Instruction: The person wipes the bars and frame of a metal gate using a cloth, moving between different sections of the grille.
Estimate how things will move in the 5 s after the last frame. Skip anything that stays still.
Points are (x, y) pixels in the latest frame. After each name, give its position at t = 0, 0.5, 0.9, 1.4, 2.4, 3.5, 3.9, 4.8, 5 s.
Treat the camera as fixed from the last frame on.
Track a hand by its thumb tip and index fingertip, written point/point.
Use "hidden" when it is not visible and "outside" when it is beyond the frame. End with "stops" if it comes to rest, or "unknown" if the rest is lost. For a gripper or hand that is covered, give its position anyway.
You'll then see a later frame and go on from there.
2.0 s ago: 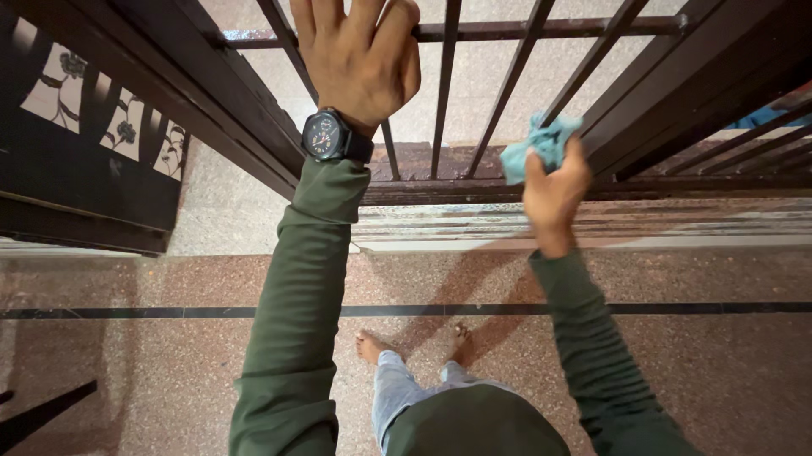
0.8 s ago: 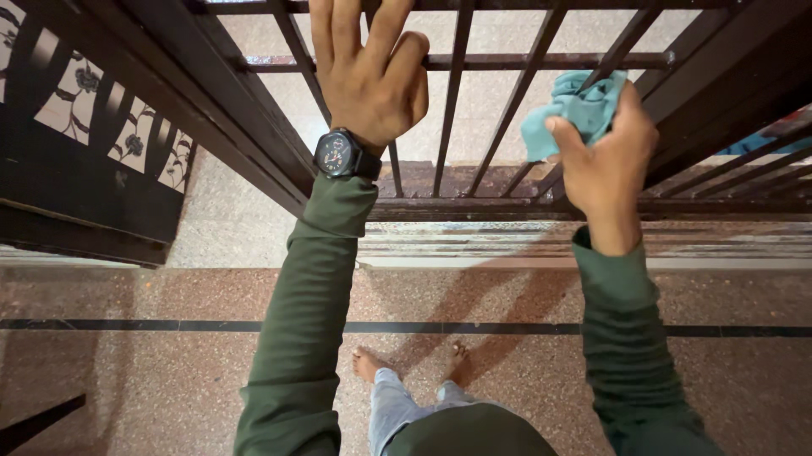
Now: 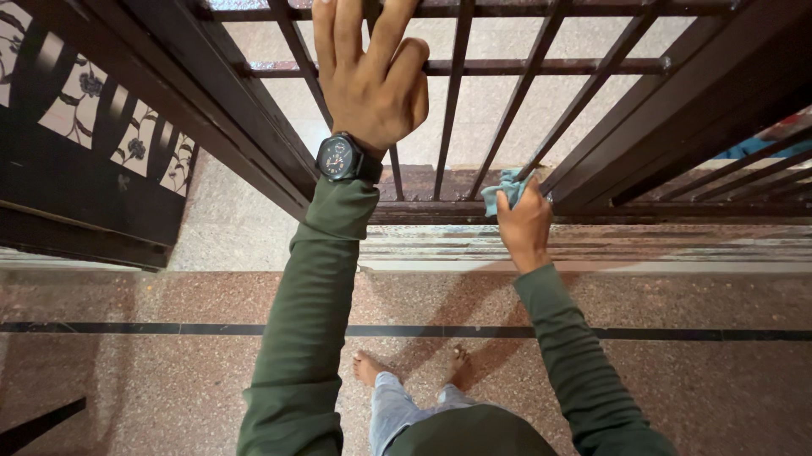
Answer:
light blue cleaning cloth: (507, 190) (570, 110) (555, 178) (630, 106) (548, 205) (600, 149) (649, 100) (672, 108) (691, 77)
right hand: (501, 190)/(518, 182) (553, 104)/(576, 94) (554, 171)/(558, 160) (609, 122)/(633, 88) (539, 202)/(543, 194) (610, 142)/(600, 130) (633, 91)/(644, 84) (679, 112)/(693, 74) (699, 77)/(707, 36)

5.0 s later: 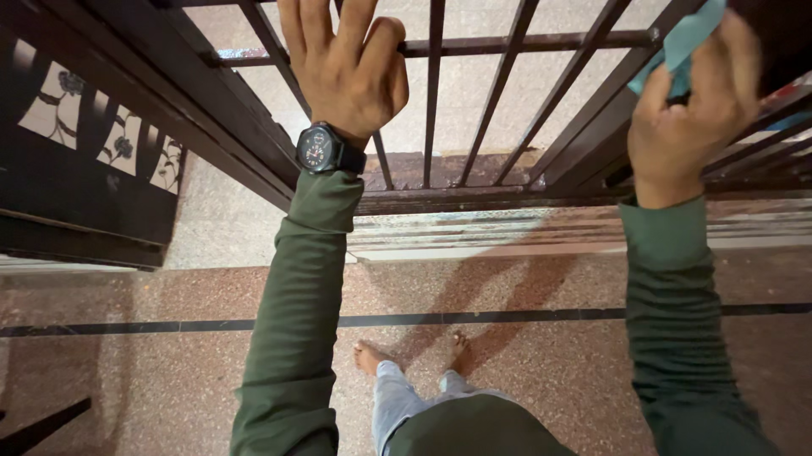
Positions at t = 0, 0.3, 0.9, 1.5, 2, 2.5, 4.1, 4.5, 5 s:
light blue cleaning cloth: (679, 53) (613, 107) (556, 141) (536, 172) (535, 180) (537, 186) (489, 194) (423, 200) (420, 197)
left hand: (371, 41)/(386, 26) (377, 39)/(389, 24) (379, 37)/(391, 21) (379, 40)/(393, 20) (378, 43)/(391, 23) (375, 41)/(398, 11) (385, 43)/(403, 9) (394, 53)/(404, 31) (409, 57)/(414, 39)
right hand: (688, 53)/(695, 9) (624, 113)/(620, 130) (557, 164)/(553, 147) (537, 188)/(534, 168) (540, 195)/(540, 172) (536, 197)/(540, 174) (470, 201)/(489, 177) (398, 214)/(409, 186) (344, 235)/(341, 214)

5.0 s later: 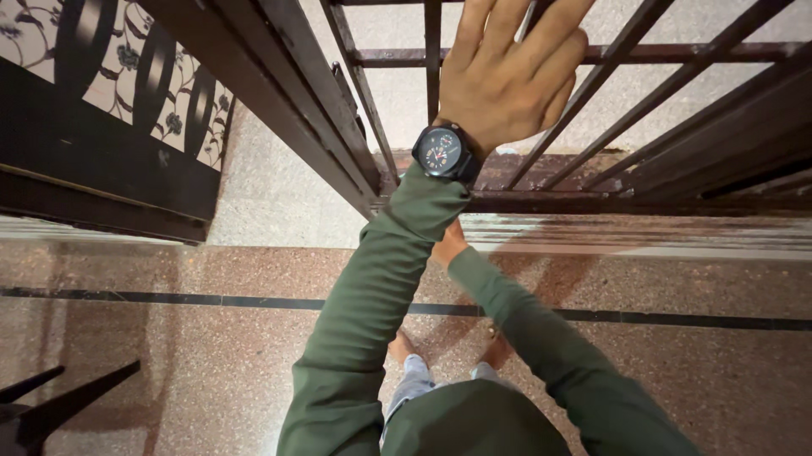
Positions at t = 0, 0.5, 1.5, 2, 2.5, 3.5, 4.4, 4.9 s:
light blue cleaning cloth: (488, 190) (485, 187) (585, 184) (525, 196) (531, 197) (543, 200) (442, 238) (366, 86)
left hand: (554, 50)/(566, 30) (539, 50)/(559, 24) (541, 46)/(561, 21) (545, 52)/(564, 30) (555, 55)/(574, 27) (549, 72)/(557, 31) (422, 219)/(431, 208) (354, 102)/(339, 94)
right hand: (407, 226)/(404, 204) (466, 197)/(486, 166) (564, 190)/(576, 193) (495, 195)/(514, 184) (408, 206)/(405, 191) (533, 202)/(541, 186) (451, 218)/(466, 163) (569, 91)/(627, 72)

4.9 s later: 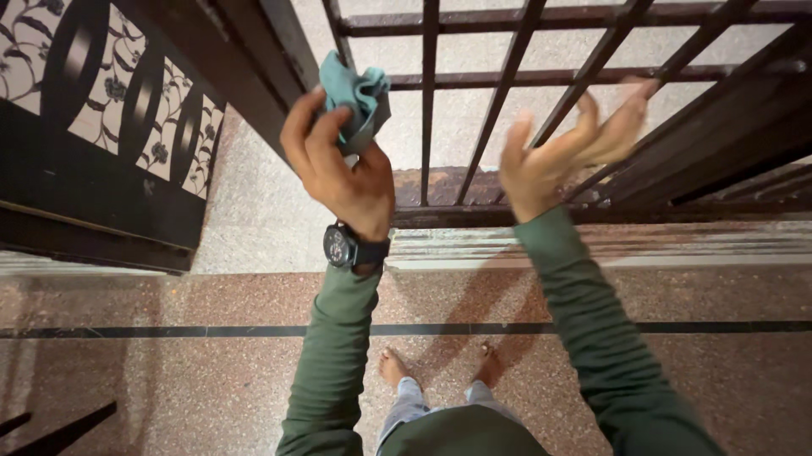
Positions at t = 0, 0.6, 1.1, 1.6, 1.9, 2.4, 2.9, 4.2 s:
light blue cleaning cloth: (355, 101) (370, 156) (346, 129) (354, 138) (353, 119) (367, 151) (383, 194) (375, 190)
left hand: (344, 116)/(331, 108) (376, 165)/(346, 132) (354, 120)/(335, 116) (359, 130)/(332, 117) (357, 124)/(319, 81) (377, 166)/(342, 116) (387, 204)/(371, 172) (390, 192)/(368, 166)
right hand: (542, 105)/(592, 86) (503, 133)/(576, 97) (504, 132)/(577, 96) (507, 129)/(579, 97) stops

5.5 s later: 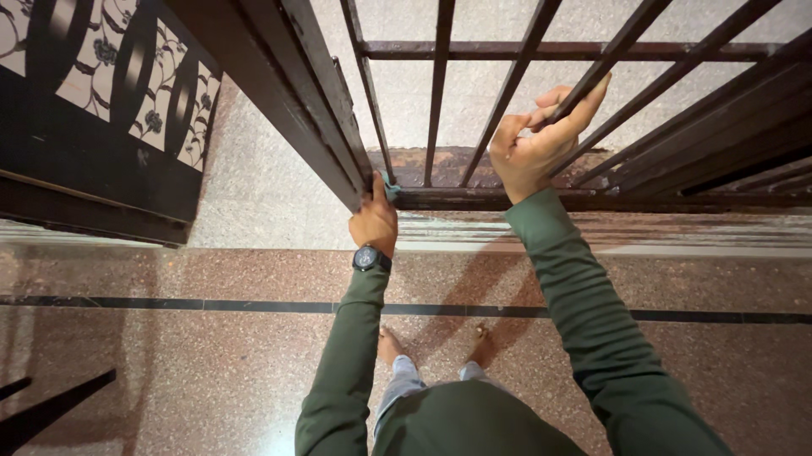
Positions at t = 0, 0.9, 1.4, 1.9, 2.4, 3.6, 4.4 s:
light blue cleaning cloth: (388, 189) (359, 123) (360, 94) (383, 179) (373, 185) (303, 71) (314, 98)
left hand: (388, 202)/(376, 171) (364, 128)/(359, 115) (343, 97)/(335, 70) (372, 196)/(372, 164) (364, 186)/(355, 176) (307, 65)/(277, 51) (330, 94)/(290, 56)
right hand: (532, 119)/(609, 78) (529, 119)/(606, 79) (529, 118)/(605, 74) (527, 117)/(603, 75) (529, 117)/(603, 76) (540, 111)/(616, 72) (556, 119)/(589, 83)

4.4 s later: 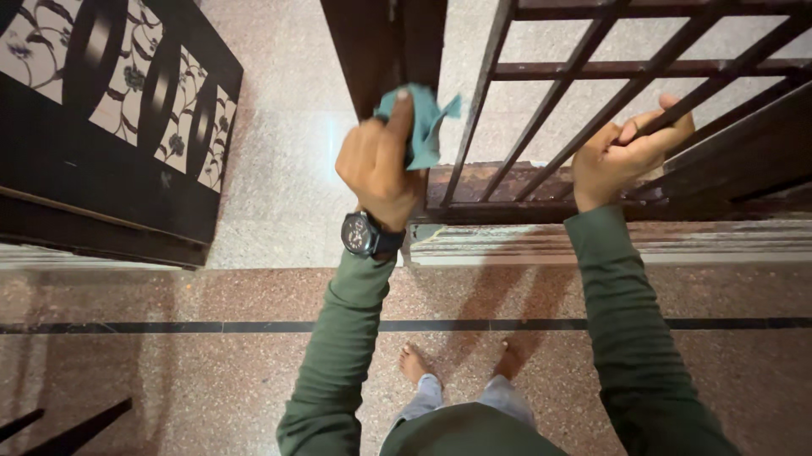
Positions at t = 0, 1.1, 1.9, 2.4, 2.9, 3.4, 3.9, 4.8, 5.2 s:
light blue cleaning cloth: (421, 124) (418, 206) (438, 223) (397, 224) (449, 224) (391, 205) (394, 208) (509, 215) (531, 228)
left hand: (437, 120)/(402, 85) (411, 211)/(410, 185) (441, 224)/(433, 223) (408, 219)/(401, 220) (454, 220)/(446, 221) (403, 203)/(393, 205) (397, 204)/(387, 199) (511, 206)/(508, 204) (522, 214)/(531, 219)
right hand: (625, 134)/(664, 99) (628, 129)/(669, 94) (623, 129)/(660, 95) (619, 135)/(656, 100) (614, 138)/(652, 107) (618, 134)/(657, 99) (621, 134)/(663, 97) (590, 144)/(627, 111) (537, 233)/(548, 210)

